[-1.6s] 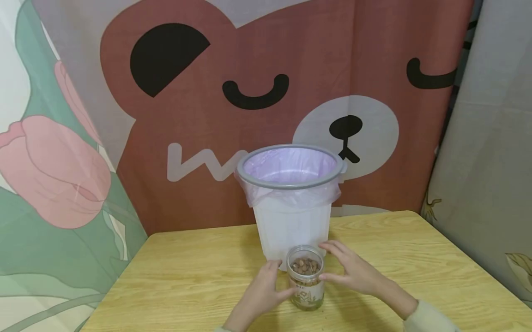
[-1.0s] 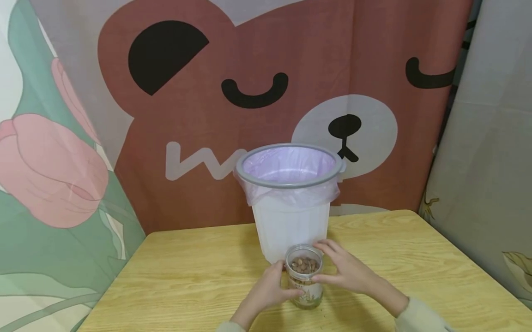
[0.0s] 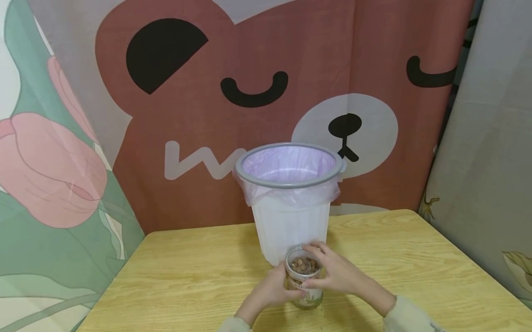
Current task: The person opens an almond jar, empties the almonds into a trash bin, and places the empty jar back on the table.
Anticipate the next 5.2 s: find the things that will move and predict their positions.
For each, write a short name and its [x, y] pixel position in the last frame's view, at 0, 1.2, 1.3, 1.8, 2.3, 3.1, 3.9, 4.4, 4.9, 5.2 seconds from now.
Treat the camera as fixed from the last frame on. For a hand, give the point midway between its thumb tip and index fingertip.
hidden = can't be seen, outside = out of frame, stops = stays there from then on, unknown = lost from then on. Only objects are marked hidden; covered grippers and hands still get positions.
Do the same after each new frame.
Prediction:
clear almond jar: [305, 279] [306, 280] [306, 280] [307, 280] [309, 281] [308, 287] [310, 288] stops
transparent round jar lid: [303, 260] [305, 261] [306, 261] [310, 261] [314, 261] [312, 267] stops
left hand: [304, 275] [306, 276] [306, 276] [308, 277] [310, 281] [313, 287] [315, 283] [318, 285] stops

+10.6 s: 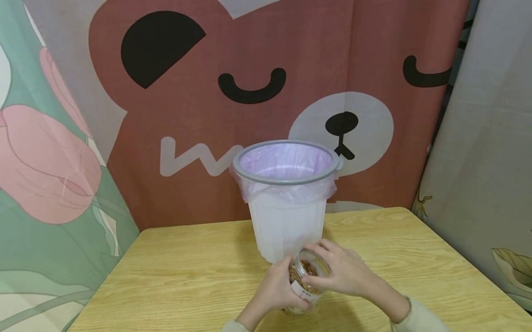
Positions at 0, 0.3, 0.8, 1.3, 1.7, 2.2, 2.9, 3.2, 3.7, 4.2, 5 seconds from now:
transparent round jar lid: [314, 264] [315, 265] [314, 265] [315, 265] [316, 269] [316, 271] [315, 270] [315, 270] [318, 271] [317, 272] [318, 278]
right hand: [305, 264] [305, 265] [304, 263] [304, 262] [304, 266] [307, 271] [304, 270] [305, 264] [305, 270] [306, 273] [310, 283]

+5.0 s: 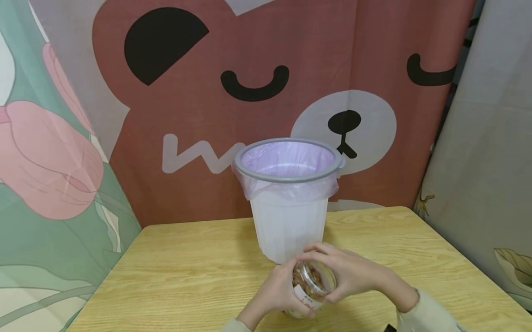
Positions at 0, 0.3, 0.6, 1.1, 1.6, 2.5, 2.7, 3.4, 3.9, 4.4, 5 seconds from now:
transparent round jar lid: [319, 276] [321, 276] [321, 275] [324, 274] [328, 273] [334, 277] [336, 278] [343, 280] [349, 280] [353, 285] [356, 287]
right hand: [311, 281] [313, 282] [315, 281] [319, 282] [325, 279] [329, 284] [331, 285] [339, 283] [342, 284] [352, 291] [362, 298]

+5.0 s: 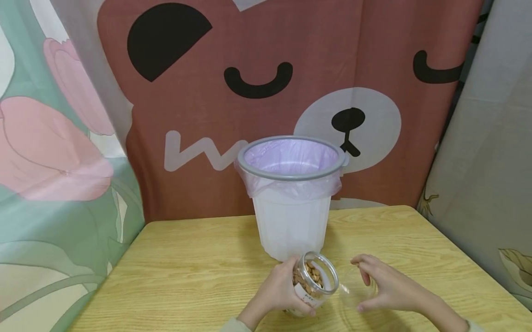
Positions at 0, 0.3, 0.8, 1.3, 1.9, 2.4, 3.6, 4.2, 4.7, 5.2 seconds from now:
transparent round jar lid: [358, 286] [358, 286] [357, 287] [356, 290] [355, 296] [355, 301] stops
right hand: [365, 297] [367, 299] [371, 304] [372, 309] [371, 313] [373, 317] [374, 318] [374, 320] [374, 321] [365, 314]

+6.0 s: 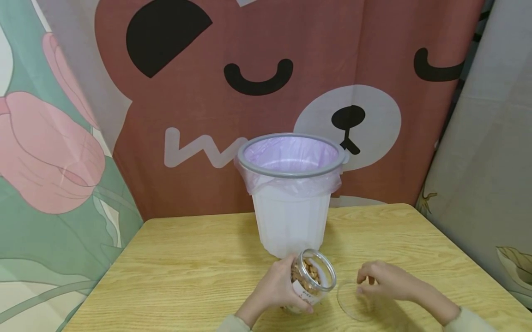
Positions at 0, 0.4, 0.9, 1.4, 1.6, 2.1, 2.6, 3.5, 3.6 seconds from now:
right hand: [359, 289] [354, 269] [355, 248] [359, 226] [359, 218] [358, 196] [355, 178] [342, 166] [341, 166]

